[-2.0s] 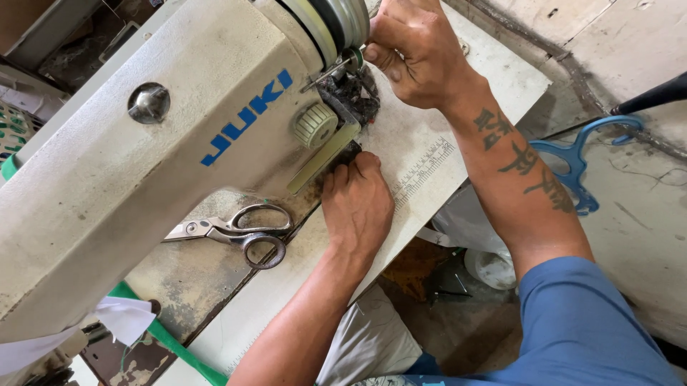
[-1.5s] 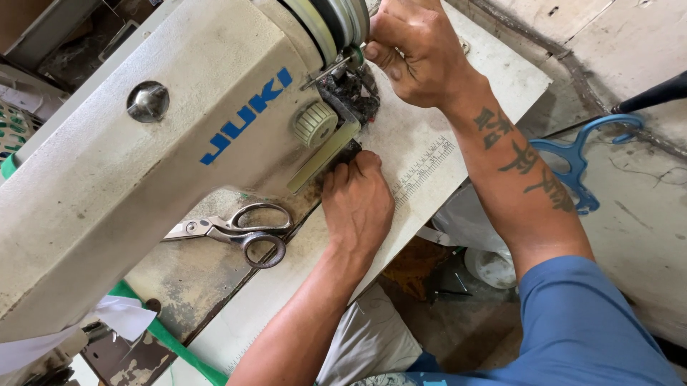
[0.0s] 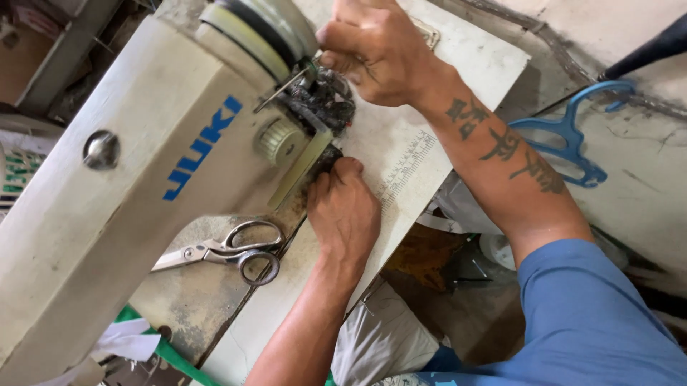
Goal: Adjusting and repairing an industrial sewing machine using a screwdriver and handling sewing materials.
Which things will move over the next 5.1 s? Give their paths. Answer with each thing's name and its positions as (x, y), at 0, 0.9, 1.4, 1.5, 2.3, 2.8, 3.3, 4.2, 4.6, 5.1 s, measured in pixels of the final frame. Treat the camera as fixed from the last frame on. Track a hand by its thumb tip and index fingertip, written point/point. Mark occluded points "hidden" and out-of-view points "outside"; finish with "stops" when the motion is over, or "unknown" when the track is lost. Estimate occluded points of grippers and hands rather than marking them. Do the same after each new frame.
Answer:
thin metal screwdriver with a green thread bobbin on its shaft: (290, 83) (290, 79) (288, 79) (288, 80) (354, 44) (324, 65) (299, 76) stops
left hand: (344, 171)/(353, 176) (348, 167)/(353, 176) (347, 165)/(350, 173) (347, 163)/(349, 173) (351, 174)/(353, 177) (357, 176)/(352, 169) (344, 174)/(353, 177) (343, 173)/(353, 180) (342, 168)/(352, 179) (339, 184)/(353, 183)
right hand: (322, 60)/(334, 50) (316, 52)/(331, 49) (316, 50)/(329, 50) (316, 50)/(329, 51) (369, 31)/(371, 17) (338, 45)/(360, 45) (322, 51)/(340, 50) (327, 54)/(319, 48) (326, 53)/(336, 53) (321, 51)/(334, 48)

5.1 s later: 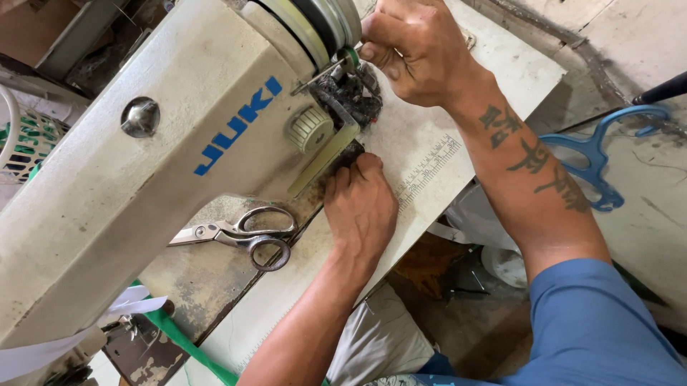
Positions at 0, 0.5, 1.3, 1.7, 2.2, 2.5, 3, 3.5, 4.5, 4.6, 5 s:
left hand: (358, 180)/(372, 181) (359, 176)/(372, 180) (362, 177)/(374, 177) (366, 164)/(372, 176) (368, 162)/(372, 172) (368, 162)/(372, 172) (367, 163)/(372, 174) (364, 167)/(372, 176) (369, 160)/(371, 175) stops

